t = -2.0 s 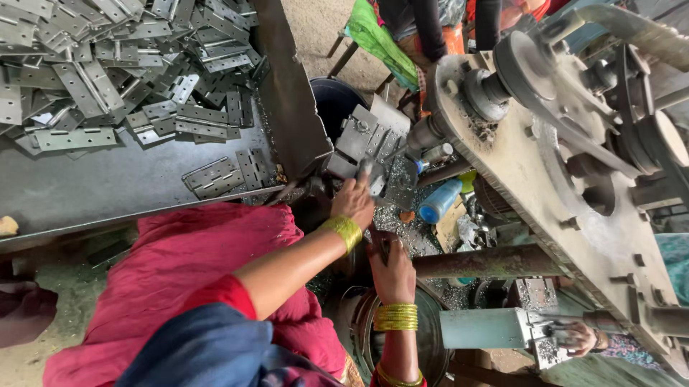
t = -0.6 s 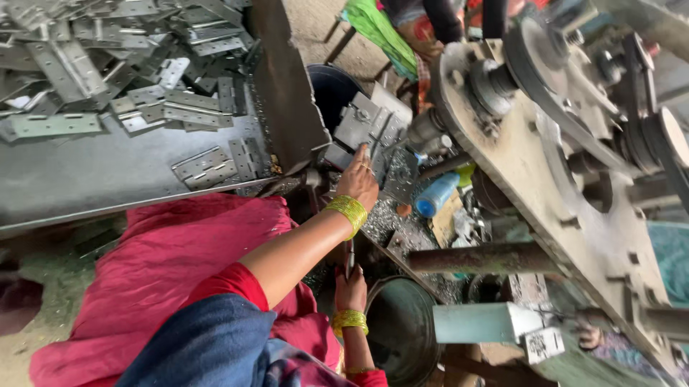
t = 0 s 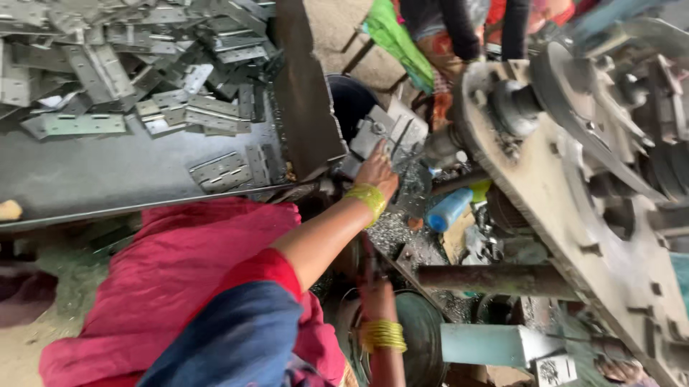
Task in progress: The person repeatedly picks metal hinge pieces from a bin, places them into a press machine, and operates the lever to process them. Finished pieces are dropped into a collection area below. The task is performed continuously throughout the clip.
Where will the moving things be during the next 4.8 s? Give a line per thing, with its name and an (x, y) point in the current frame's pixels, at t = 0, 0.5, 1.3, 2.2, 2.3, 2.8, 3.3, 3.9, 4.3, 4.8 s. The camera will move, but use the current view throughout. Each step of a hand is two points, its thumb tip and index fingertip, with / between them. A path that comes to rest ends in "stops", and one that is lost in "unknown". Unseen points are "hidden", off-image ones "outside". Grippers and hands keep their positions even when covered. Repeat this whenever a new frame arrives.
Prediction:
red metal press lever: (367, 256) (374, 247) (387, 265) (393, 256) (390, 246) (370, 275) (359, 278) (360, 268) (360, 270) (367, 273)
steel hinge: (392, 140) (392, 133) (389, 199) (399, 175) (393, 177) (394, 170) (389, 173) (392, 164) (394, 158) (401, 154)
left hand: (385, 183)/(381, 174) (390, 163)/(387, 158) (383, 221)/(388, 217) (394, 213)/(381, 215) (383, 202)/(376, 197) (382, 208)/(376, 201) (382, 212)/(375, 209) (382, 197)/(375, 197) (381, 190)/(378, 188) (400, 182)/(394, 170)
right hand: (363, 277)/(366, 278) (373, 269)/(380, 268) (408, 263)/(424, 259) (400, 253)/(408, 247) (400, 256)/(409, 246) (365, 280)/(380, 273) (353, 291)/(361, 289) (351, 292)/(358, 297) (349, 292)/(361, 295) (361, 294)/(373, 295)

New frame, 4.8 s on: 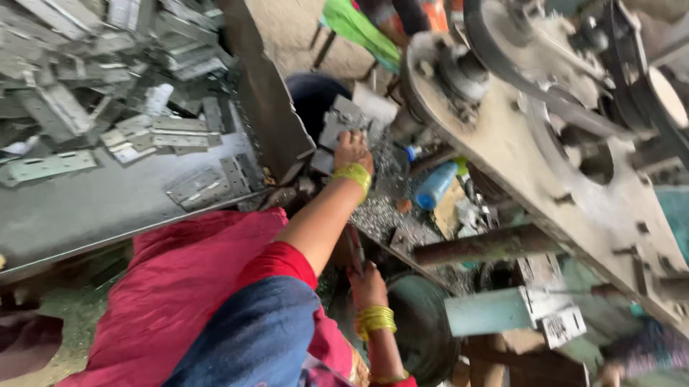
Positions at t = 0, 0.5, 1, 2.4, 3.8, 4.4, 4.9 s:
red metal press lever: (354, 247) (344, 248) (342, 205) (341, 210) (361, 226) (347, 247) (347, 246)
steel hinge: (364, 131) (344, 138) hidden hidden hidden hidden hidden
steel hinge: (197, 188) (197, 188) (193, 173) (173, 173) (358, 166) (352, 145) (358, 133)
left hand: (367, 156)/(361, 147) (350, 167)/(347, 162) (202, 173)/(205, 150) (157, 173)/(148, 148) (355, 201)/(359, 177) (348, 180)/(343, 168) (350, 172)/(344, 163)
right hand: (351, 267)/(363, 266) (335, 275)/(345, 275) (368, 212)/(377, 207) (359, 220)/(371, 219) (366, 228)/(375, 227) (335, 270)/(348, 269) (335, 265)/(345, 266)

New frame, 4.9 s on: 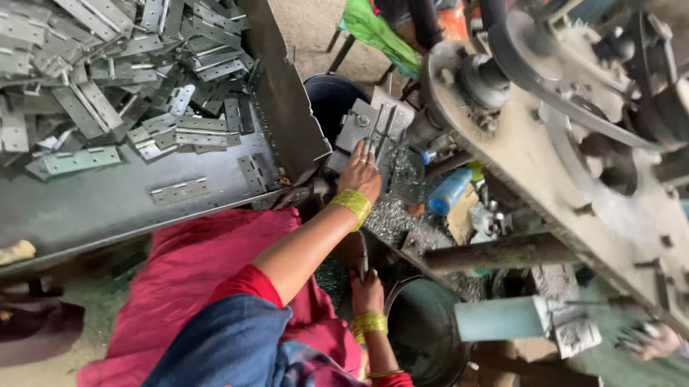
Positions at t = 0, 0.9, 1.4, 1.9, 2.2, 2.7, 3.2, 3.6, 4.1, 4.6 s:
red metal press lever: (364, 253) (363, 252) (377, 246) (374, 238) (373, 234) (361, 255) (361, 253) (359, 259) stops
steel hinge: (378, 140) (378, 124) (368, 196) (367, 166) (372, 160) (365, 160) (371, 149) (365, 147) (372, 138) (370, 142)
left hand: (370, 179)/(364, 169) (374, 152)/(374, 137) (368, 217)/(371, 206) (361, 197)/(356, 189) (371, 190)/(361, 191) (359, 190)/(357, 186) (370, 175)/(363, 174) (360, 170)/(360, 158) (370, 169)/(365, 160) (371, 173)/(365, 162)
right hand: (352, 272)/(361, 272) (351, 274)/(363, 278) (399, 241)/(413, 234) (393, 238)/(402, 234) (379, 238)/(391, 231) (356, 273)/(367, 270) (359, 271)/(373, 264) (346, 278)/(359, 278) (354, 277)/(368, 278) (353, 279)/(368, 279)

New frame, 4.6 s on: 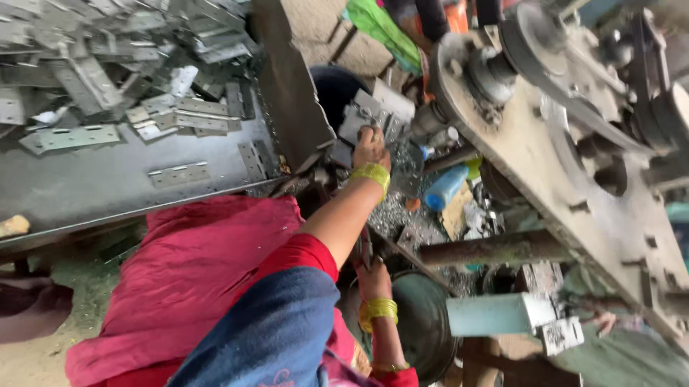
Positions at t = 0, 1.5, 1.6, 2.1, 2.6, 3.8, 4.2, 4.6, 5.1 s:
red metal press lever: (366, 245) (352, 200) (356, 205) (370, 218) (373, 220) (353, 248) (363, 235) (361, 239) (365, 223)
steel hinge: (179, 175) (177, 155) (183, 161) (373, 144) (372, 142) (375, 125) (377, 117) (377, 117) (368, 159)
left hand: (380, 158)/(374, 148) (164, 159)/(164, 160) (162, 159)/(162, 164) (364, 166)/(365, 158) (368, 178)/(359, 173) (369, 162)/(365, 161) (370, 158)/(371, 147) (370, 156)/(373, 146) (360, 189)/(368, 173)
right hand: (358, 259)/(371, 261) (384, 209)/(394, 206) (383, 212)/(395, 209) (386, 223)/(397, 219) (380, 227)/(394, 222) (348, 265)/(358, 267) (359, 257)/(368, 259) (357, 262)/(366, 265) (380, 241)/(398, 231)

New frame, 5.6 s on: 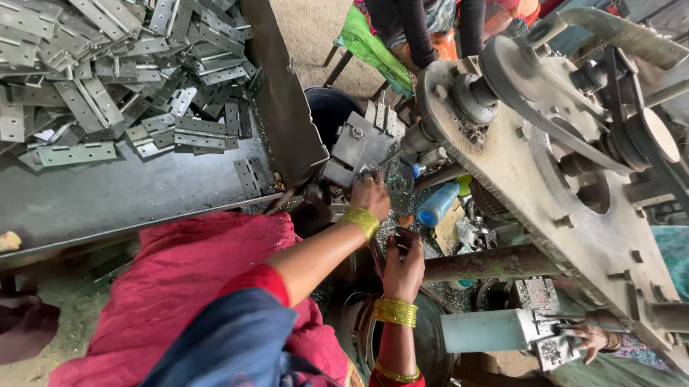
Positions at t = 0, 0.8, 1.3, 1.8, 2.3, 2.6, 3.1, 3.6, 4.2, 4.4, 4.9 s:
red metal press lever: (376, 252) (358, 263) (357, 259) (359, 254) (361, 248) (353, 261) (352, 220) (350, 195) (354, 218) (362, 225) (366, 238)
steel hinge: (375, 174) (369, 169) (368, 166) (374, 154) (370, 148) (373, 144) hidden hidden hidden hidden hidden
steel hinge: (200, 133) (200, 133) (200, 133) (200, 133) (200, 133) (200, 133) (200, 133) (199, 125) (280, 167) (365, 167) (368, 162)
left hand: (383, 191)/(376, 184) (363, 198)/(360, 191) (364, 194)/(359, 193) (367, 178)/(364, 176) (368, 175)/(365, 169) (375, 169)/(371, 161) (210, 200)/(216, 194) (203, 141)/(205, 128) (269, 170)/(261, 164) (354, 190)/(351, 185) (363, 193)/(356, 184)
right hand: (392, 238)/(402, 232) (350, 273)/(356, 272) (353, 273)/(364, 268) (352, 270)/(364, 271) (359, 269)/(365, 273) (341, 277)/(352, 280) (367, 249)/(382, 245) (372, 207)/(388, 212) (365, 241)/(379, 246) (365, 245)/(381, 250) (359, 256)/(374, 245)

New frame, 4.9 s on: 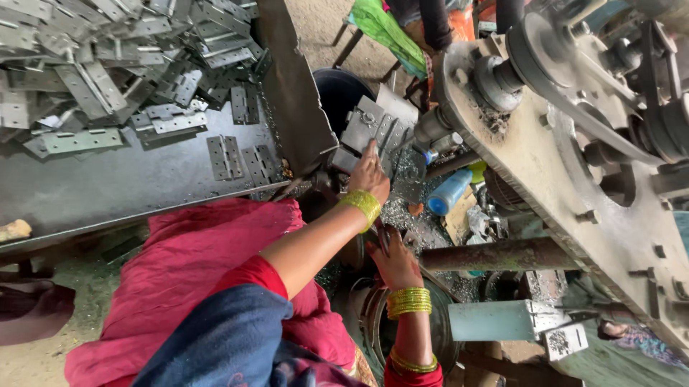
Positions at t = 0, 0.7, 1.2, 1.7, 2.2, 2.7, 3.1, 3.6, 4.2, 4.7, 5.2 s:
red metal press lever: (380, 230) (361, 252) (364, 249) (360, 249) (363, 246) (362, 246) (363, 247) (368, 242) stops
steel hinge: (382, 151) (380, 144) (383, 141) (382, 131) (383, 124) (382, 127) (383, 128) (384, 129) (384, 129) (386, 119) (385, 119)
left hand: (377, 184)/(370, 174) (377, 182)/(367, 174) (379, 178)/(372, 174) (377, 171)/(370, 166) (372, 168)/(371, 165) (372, 165)/(372, 156) (371, 166)/(371, 158) (380, 169)/(375, 161) (376, 171)/(370, 165) (384, 158)/(379, 150) (381, 158)/(378, 147)
right hand: (373, 249)/(389, 238) (349, 271)/(363, 271) (355, 268)/(365, 271) (351, 270)/(361, 271) (356, 270)/(366, 273) (353, 267)/(363, 273) (362, 264)/(370, 266) (364, 260)/(378, 257) (360, 264)/(374, 262) stops

